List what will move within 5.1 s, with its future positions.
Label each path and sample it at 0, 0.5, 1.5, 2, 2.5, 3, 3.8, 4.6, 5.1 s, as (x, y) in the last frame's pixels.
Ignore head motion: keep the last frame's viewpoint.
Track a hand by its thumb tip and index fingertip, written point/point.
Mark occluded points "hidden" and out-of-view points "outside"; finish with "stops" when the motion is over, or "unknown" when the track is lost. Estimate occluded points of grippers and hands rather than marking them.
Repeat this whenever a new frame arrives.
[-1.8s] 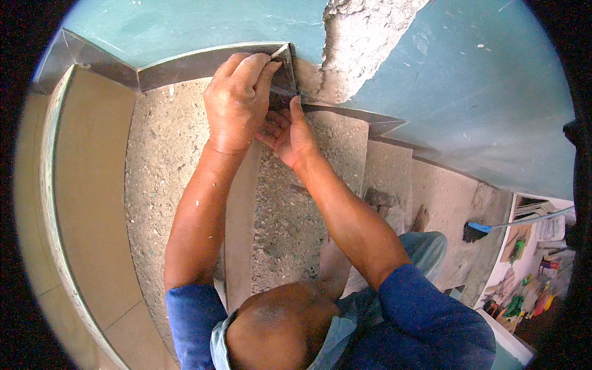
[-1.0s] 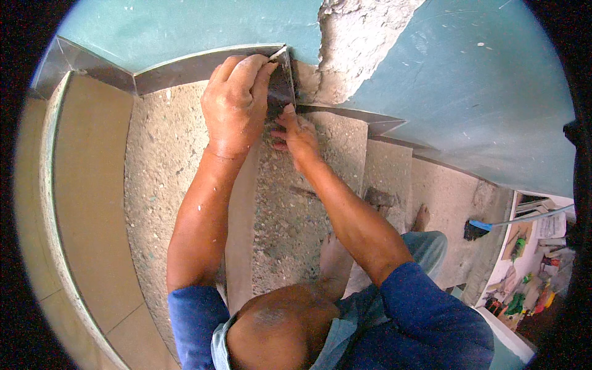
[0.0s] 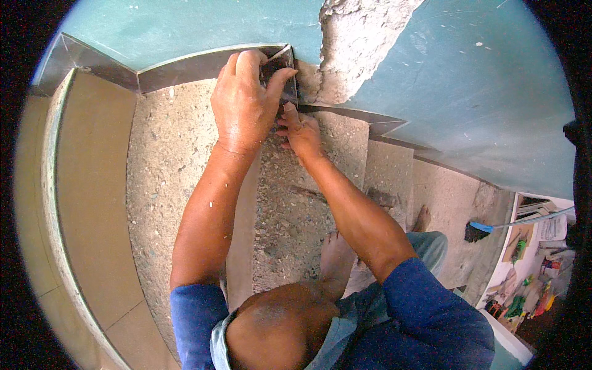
left hand: (288, 72)/(263, 66) (272, 73)/(255, 74) (259, 73)/(233, 86) (257, 70)/(231, 84) (260, 72)/(235, 82) (258, 72)/(235, 83) (265, 73)/(246, 79) stops
right hand: (285, 105)/(280, 117) (291, 99)/(285, 113) (303, 91)/(279, 103) (335, 150)/(326, 144) (297, 112)/(301, 111) (304, 120)/(302, 110) (294, 115)/(291, 103) (301, 125)/(298, 110) (315, 181)/(304, 171)

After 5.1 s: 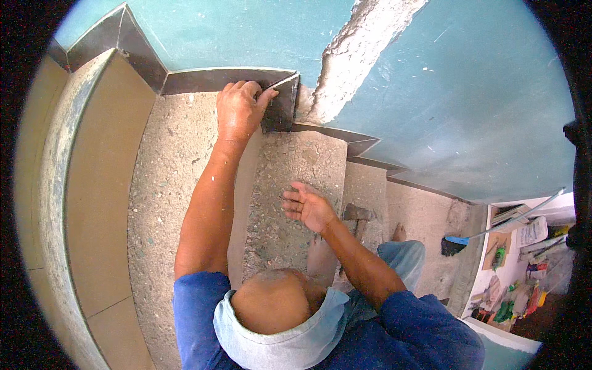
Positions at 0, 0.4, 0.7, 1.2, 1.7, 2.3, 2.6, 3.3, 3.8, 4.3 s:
right hand: (301, 190)/(291, 183) (298, 196)/(291, 188) (298, 198)/(290, 189) (297, 199)/(289, 190) (296, 199)/(289, 190) (295, 199)/(289, 189) (296, 193)/(289, 185) (289, 126)/(288, 124) (288, 123)/(285, 118) (289, 123)/(286, 119)

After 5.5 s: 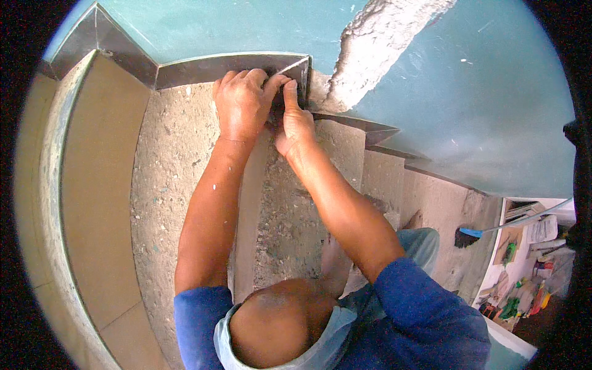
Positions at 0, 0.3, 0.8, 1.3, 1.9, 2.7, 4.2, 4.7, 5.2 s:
dark angle-cut skirting tile: (289, 88) (287, 91) (281, 92) (279, 89) (278, 90) (290, 84) (291, 81) (299, 100) (291, 134)
hatchet with wooden handle: (377, 208) (378, 216) (377, 226) (368, 224) (371, 237) (373, 222) stops
left hand: (282, 80)/(262, 89) (283, 78)/(261, 85) (278, 80)/(258, 83) (283, 87)/(265, 79) (320, 148)/(306, 132) (312, 87)/(278, 66) (306, 87)/(281, 69) (312, 103)/(290, 85) (307, 130)/(291, 118)
right hand: (292, 84)/(278, 89) (304, 91)/(291, 97) (372, 197)/(372, 197) (359, 231)/(358, 234) (369, 186)/(368, 183) (371, 216)/(374, 217) (365, 227)/(374, 230) (362, 233)/(366, 230) (365, 235)/(371, 235)

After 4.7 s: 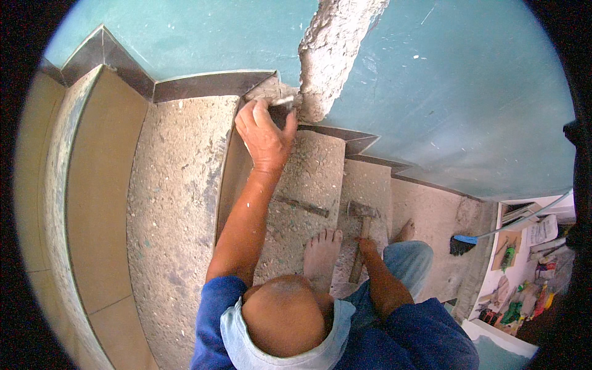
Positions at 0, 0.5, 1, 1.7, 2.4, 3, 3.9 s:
dark angle-cut skirting tile: (280, 112) (273, 143) (252, 125) (169, 220) (183, 219) stops
hatchet with wooden handle: (365, 229) (366, 231) (387, 216) (324, 145) (264, 121) (270, 124) (285, 167)
left hand: (289, 114)/(266, 98) (284, 138)/(267, 127) (242, 117)/(214, 107) (137, 180)/(158, 159) (144, 175)/(162, 157) stops
right hand: (353, 244)/(358, 241) (356, 245)/(362, 245) (374, 229)/(379, 228) (357, 162)/(361, 136) (318, 124)/(321, 97) (321, 119)/(322, 96) (345, 139)/(335, 132)

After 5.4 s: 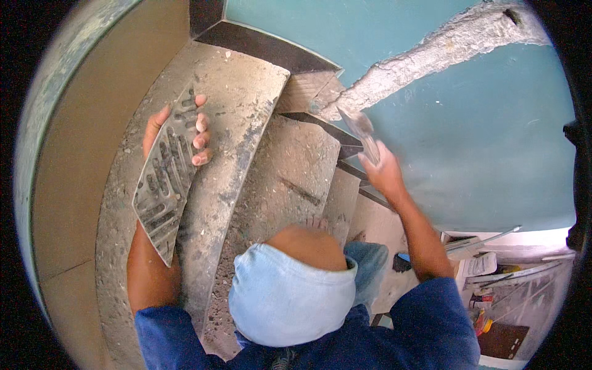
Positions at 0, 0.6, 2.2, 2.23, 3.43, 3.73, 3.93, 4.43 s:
hatchet with wooden handle: (367, 140) (367, 132) (345, 131) (346, 132) (347, 161) (391, 157) (349, 130) (354, 127)
left hand: (167, 110)/(205, 99) (164, 112)/(200, 101) (158, 115)/(191, 104) stops
right hand: (362, 152)/(371, 146) (352, 142)/(357, 148) (340, 141)/(346, 141) (340, 141)/(345, 141) (334, 165)/(340, 174) (368, 150)/(368, 159) (339, 132)/(343, 137) (340, 136)/(348, 141)

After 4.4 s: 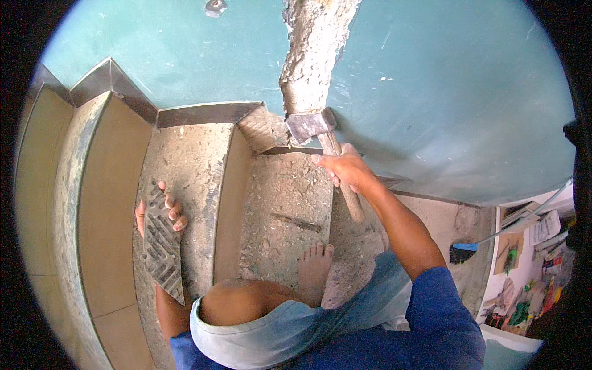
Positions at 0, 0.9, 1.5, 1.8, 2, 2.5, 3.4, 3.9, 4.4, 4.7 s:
hatchet with wooden handle: (328, 142) (334, 148) (333, 163) (324, 143) (333, 141) (322, 144) (314, 164) (297, 197) (283, 211) (283, 211)
right hand: (313, 159)/(330, 158) (316, 156)/(323, 155) (317, 173)/(325, 177) (319, 154)/(326, 151) (325, 156)/(330, 154) (318, 162)/(326, 156) (308, 178)/(319, 174) (301, 208)/(312, 199) (286, 188)/(296, 175) (279, 132)/(293, 123)

